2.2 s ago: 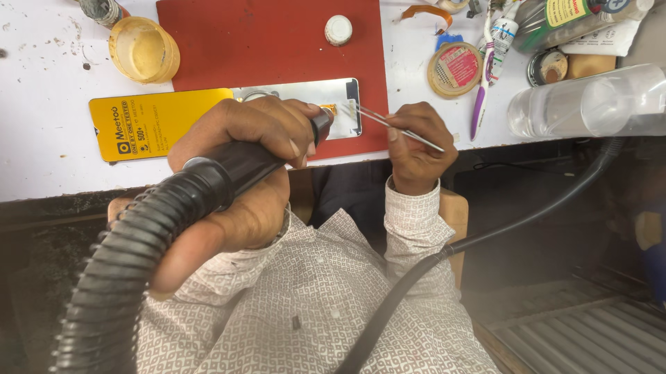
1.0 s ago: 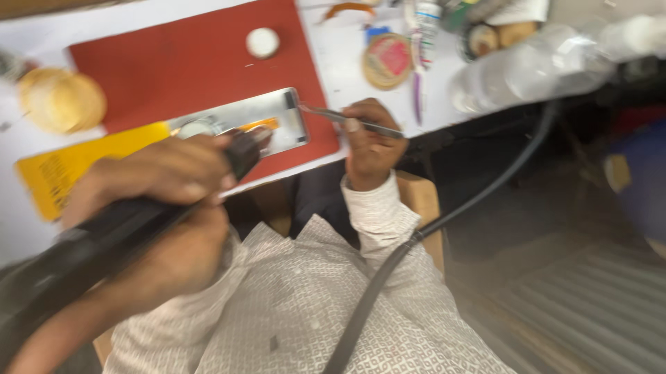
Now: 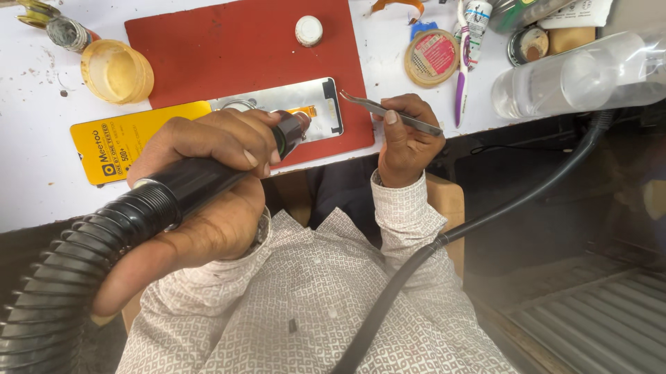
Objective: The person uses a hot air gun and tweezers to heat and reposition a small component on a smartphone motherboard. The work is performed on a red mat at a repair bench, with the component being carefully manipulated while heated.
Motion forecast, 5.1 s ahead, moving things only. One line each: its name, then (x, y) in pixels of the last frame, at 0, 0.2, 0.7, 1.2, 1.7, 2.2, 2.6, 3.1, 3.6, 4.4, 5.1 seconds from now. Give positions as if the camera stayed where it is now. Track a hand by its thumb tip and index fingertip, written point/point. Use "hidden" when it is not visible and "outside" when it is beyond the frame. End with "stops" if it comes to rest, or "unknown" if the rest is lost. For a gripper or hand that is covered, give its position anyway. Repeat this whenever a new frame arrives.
black hot air gun with ribbed hose: (198, 182) (196, 180) (199, 177) (201, 177) (201, 176) (201, 175) (200, 178) (201, 176) (204, 169) (208, 173) (205, 156)
left hand: (112, 301)/(234, 165) (121, 296)/(234, 162) (119, 296)/(234, 164) (120, 296)/(236, 161) (123, 291)/(235, 162) (128, 286)/(233, 156) (123, 289)/(232, 162) (123, 290)/(235, 161) (120, 285)/(235, 149) (121, 282)/(240, 158) (123, 267)/(235, 136)
right hand: (388, 110)/(388, 105) (384, 110)/(383, 107) (380, 111)/(378, 108) stops

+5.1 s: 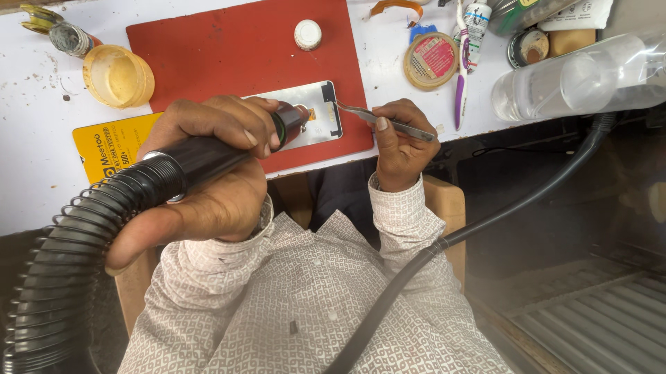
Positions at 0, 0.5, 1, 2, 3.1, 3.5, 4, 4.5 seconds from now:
black hot air gun with ribbed hose: (203, 161) (203, 164) (199, 166) (198, 165) (182, 163) stops
curved metal tweezers: (384, 122) (384, 121) (382, 122) (382, 122) (360, 83) (355, 75) stops
left hand: (121, 273)/(233, 141) (120, 276)/(230, 143) (119, 275)/(231, 146) (105, 282)/(231, 151) (101, 273)/(219, 149) (103, 276)/(220, 147) (102, 270)/(218, 150) (102, 270)/(218, 153)
right hand: (379, 116)/(377, 112) (379, 115)/(377, 111) (378, 116)/(376, 112) (377, 116)/(375, 113) (351, 92)/(352, 85) (352, 84)/(362, 72) (352, 83)/(378, 53) (350, 84)/(374, 54)

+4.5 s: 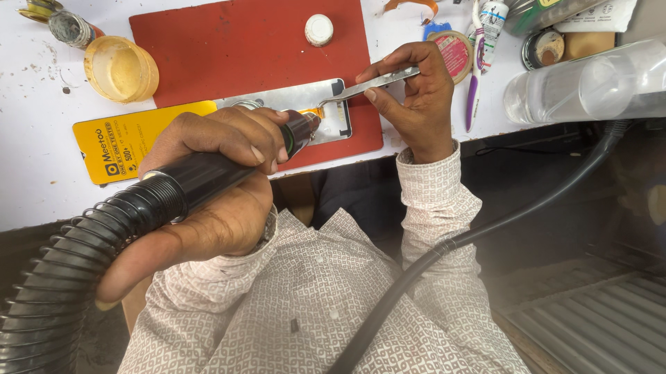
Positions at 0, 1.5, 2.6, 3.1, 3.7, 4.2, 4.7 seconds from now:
black hot air gun with ribbed hose: (205, 178) (198, 189) stops
curved metal tweezers: (370, 84) (382, 153) (364, 123) stops
left hand: (121, 287)/(239, 166) (114, 301)/(236, 170) (102, 312)/(229, 173) stops
right hand: (367, 90)/(394, 60) (393, 149)/(407, 148) (371, 126)/(381, 117) stops

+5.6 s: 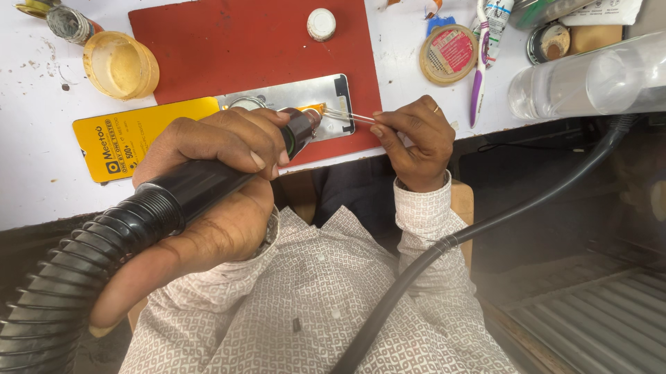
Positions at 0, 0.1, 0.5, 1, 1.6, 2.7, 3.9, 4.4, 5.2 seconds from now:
left hand: (110, 310)/(241, 165) (109, 310)/(243, 165) (113, 310)/(242, 164) (109, 308)/(244, 163) (115, 309)/(245, 162) (117, 307)/(249, 165) (116, 306)/(248, 163) (109, 295)/(237, 155) (108, 294)/(237, 157)
right hand: (370, 124)/(381, 116) (368, 125)/(378, 117) (367, 125)/(377, 117) (367, 125)/(376, 117) (371, 124)/(381, 116) (377, 119)/(385, 111) (382, 119)/(392, 111) (370, 111)/(380, 104) (371, 112)/(380, 105)

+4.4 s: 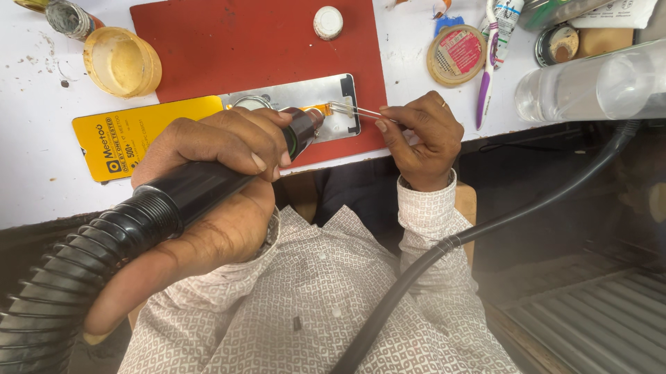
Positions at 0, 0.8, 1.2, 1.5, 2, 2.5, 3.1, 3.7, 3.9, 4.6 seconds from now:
right hand: (376, 116)/(387, 109) (377, 117)/(387, 110) (377, 117)/(387, 110) (377, 117)/(388, 110) (383, 127)/(393, 121) stops

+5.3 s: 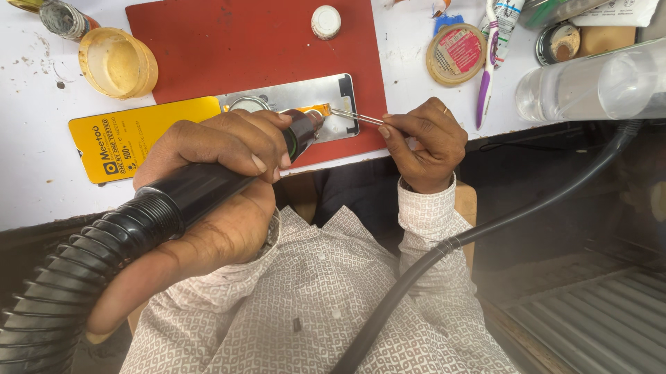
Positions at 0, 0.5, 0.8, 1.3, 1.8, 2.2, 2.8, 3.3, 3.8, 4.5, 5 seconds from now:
black hot air gun with ribbed hose: (202, 188) (202, 188) (204, 188) (197, 192) (192, 200) (201, 192) (203, 191) (201, 193) (201, 193) (200, 192) (196, 187)
curved metal tweezers: (375, 121) (375, 121) (397, 108) (409, 113) (424, 116) (395, 111) (383, 123) (380, 125) (380, 125) (388, 118) (403, 92)
left hand: (110, 316)/(245, 169) (110, 315)/(243, 167) (116, 312)/(246, 167) (101, 319)/(239, 170) (97, 330)/(237, 176) (109, 314)/(246, 172) (104, 321)/(248, 168) (106, 321)/(247, 170) (106, 320)/(246, 170) (108, 320)/(244, 171) (105, 311)/(240, 168)
right hand: (380, 124)/(390, 117) (381, 123)/(391, 116) (407, 113)/(422, 108) (400, 118)/(410, 108) (429, 114)/(436, 109) (395, 120)/(400, 108) (379, 121)/(386, 114) (374, 124)/(383, 117) (374, 124)/(382, 117) (385, 115)/(393, 110) (408, 86)/(418, 79)

